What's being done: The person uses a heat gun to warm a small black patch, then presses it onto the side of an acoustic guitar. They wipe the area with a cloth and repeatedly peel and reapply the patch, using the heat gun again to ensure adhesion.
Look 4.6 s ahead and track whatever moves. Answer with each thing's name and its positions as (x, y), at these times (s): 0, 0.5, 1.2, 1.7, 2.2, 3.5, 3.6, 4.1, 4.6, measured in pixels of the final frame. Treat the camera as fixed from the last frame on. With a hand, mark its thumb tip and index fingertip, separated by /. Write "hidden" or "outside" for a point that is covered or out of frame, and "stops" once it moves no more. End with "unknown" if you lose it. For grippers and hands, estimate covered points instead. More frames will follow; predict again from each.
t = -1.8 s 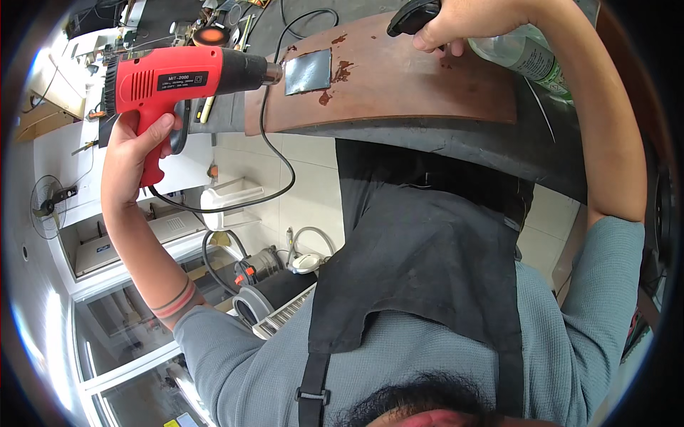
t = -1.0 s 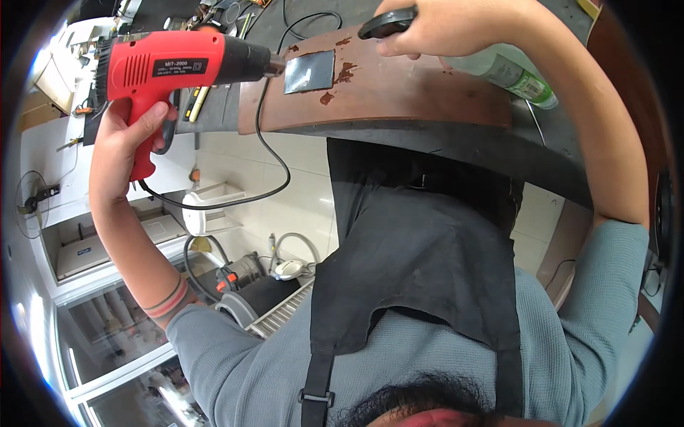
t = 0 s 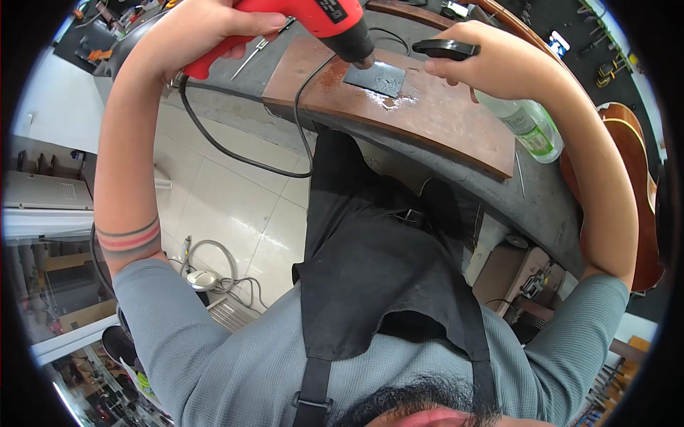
red heat gun: (315, 15) (328, 15) (303, 14) (269, 20) (254, 23) (263, 12) stops
clear spray bottle with green label: (524, 120) (523, 118) (528, 100) (463, 21) (456, 18) stops
small black rectangular patch: (375, 78) (375, 78) (375, 78) (375, 78) (375, 78) (405, 73) (407, 72) (414, 71) (418, 83)
left hand: (290, 23)/(288, 9) (303, 11)/(298, 2) (285, 23)/(285, 16) outside (242, 26)/(241, 9) (364, 71)/(368, 50) (370, 70)/(368, 52) (363, 55)/(364, 32) (415, 65)/(412, 52)
right hand: (429, 67)/(440, 57) (428, 69)/(439, 54) (455, 34)/(460, 37) outside (474, 17)/(500, 2) (437, 84)/(437, 65) (435, 80)/(441, 63) (453, 87)/(453, 73) (502, 93)/(517, 69)

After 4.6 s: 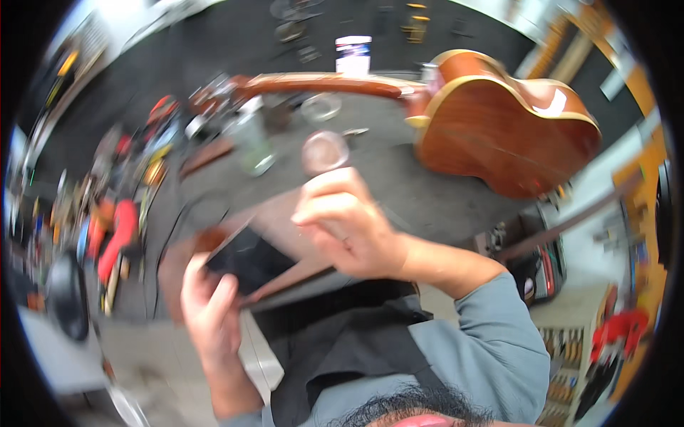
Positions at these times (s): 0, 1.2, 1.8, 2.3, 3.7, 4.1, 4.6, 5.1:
small black rectangular patch: (250, 262) (470, 98) (475, 102) (476, 106) (479, 112) (476, 112) (471, 112) (473, 104)
left hand: (231, 276)/(223, 253) (464, 68)/(446, 63) (474, 81)/(460, 51) (466, 88)/(469, 64) (475, 91)/(485, 73) (470, 92)/(483, 74) (462, 100)/(470, 80) (453, 94)/(484, 99)
right hand: (309, 225)/(296, 214) (520, 109)/(520, 85) (522, 117)/(512, 85) (521, 112)/(512, 87) (518, 117)/(498, 74) (516, 116)/(492, 74) (516, 116)/(494, 73) (517, 98)/(502, 76)

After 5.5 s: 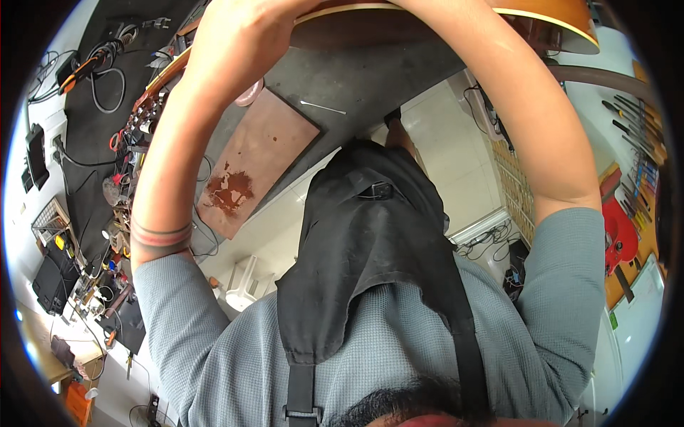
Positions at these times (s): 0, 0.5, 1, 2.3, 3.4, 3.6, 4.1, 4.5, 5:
right hand: outside outside outside outside (380, 0)/outside (370, 4)/outside outside (343, 30)/(326, 12) (225, 198)/(234, 180)

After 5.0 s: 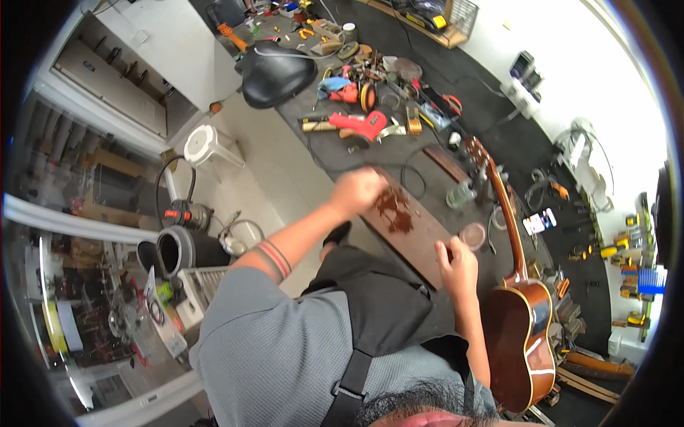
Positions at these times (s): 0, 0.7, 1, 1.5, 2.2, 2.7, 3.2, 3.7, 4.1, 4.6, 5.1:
blue cloth: (335, 85) (340, 63) (464, 254) (561, 263) (551, 272) (545, 277) hidden hidden hidden hidden (507, 297)
left hand: (382, 175)/(370, 182) (338, 54)/(342, 56) (450, 243)/(467, 239) (557, 244)/(559, 243) (528, 305)/(539, 302) (526, 305)/(543, 310) (527, 312)/(544, 308) (525, 317)/(544, 307) (526, 316)/(544, 307) (526, 316)/(543, 308) (528, 310)/(544, 308)
right hand: (439, 245)/(450, 255) (410, 196)/(415, 192) (473, 254)/(476, 252) (549, 330)/(564, 321) (527, 331)/(541, 325) (526, 331)/(544, 317) (525, 330)/(544, 315) stops

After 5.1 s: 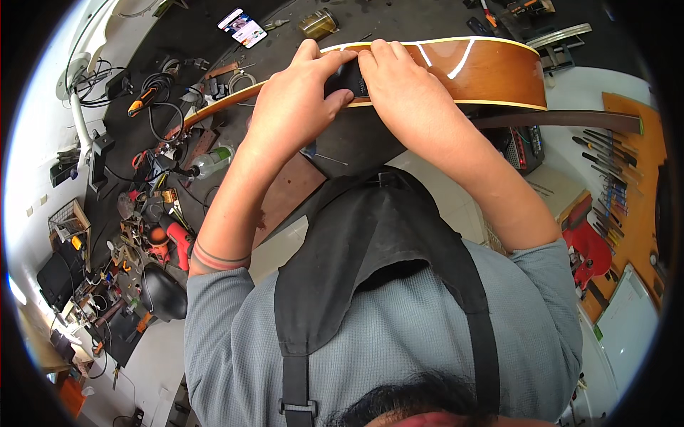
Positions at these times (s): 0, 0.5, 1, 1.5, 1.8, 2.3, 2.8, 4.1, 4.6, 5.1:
blue cloth: (310, 148) (307, 148) (315, 143) (321, 140) (323, 139) (287, 73) (291, 74) (289, 73) (289, 74) (319, 151)
left hand: (345, 95)/(352, 54) (345, 95)/(354, 51) (345, 98)/(338, 59) (343, 99)/(338, 56) (343, 100)/(339, 57) (348, 99)/(342, 59) (357, 102)/(353, 58) (348, 104)/(349, 61) (346, 97)/(348, 55) (350, 90)/(348, 46)

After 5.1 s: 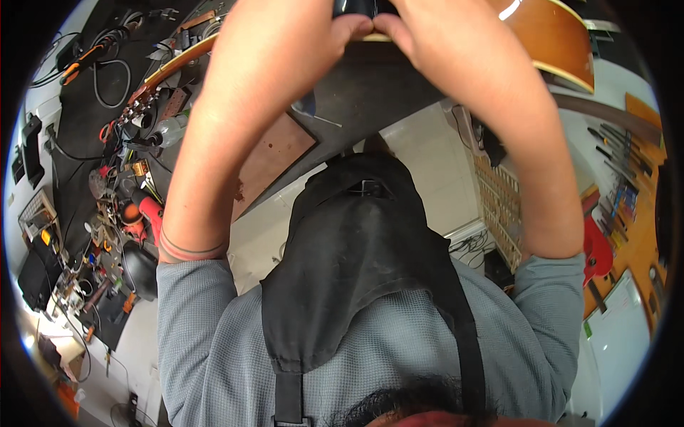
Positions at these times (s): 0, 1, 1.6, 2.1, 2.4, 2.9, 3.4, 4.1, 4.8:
small black rectangular patch: (361, 7) hidden (370, 6) outside outside outside outside outside outside
blue cloth: (305, 104) (279, 67) (288, 76) (288, 81) (284, 81) (292, 65) (296, 38) (281, 50) (278, 49)
left hand: (357, 18)/outside (362, 17)/outside (362, 20)/outside (360, 26)/outside (354, 23)/outside (357, 8)/outside outside (337, 1)/outside (347, 7)/outside
right hand: (395, 16)/outside (391, 11)/outside (393, 15)/outside (392, 20)/outside (390, 18)/outside (389, 2)/outside outside (346, 5)/outside (357, 7)/outside

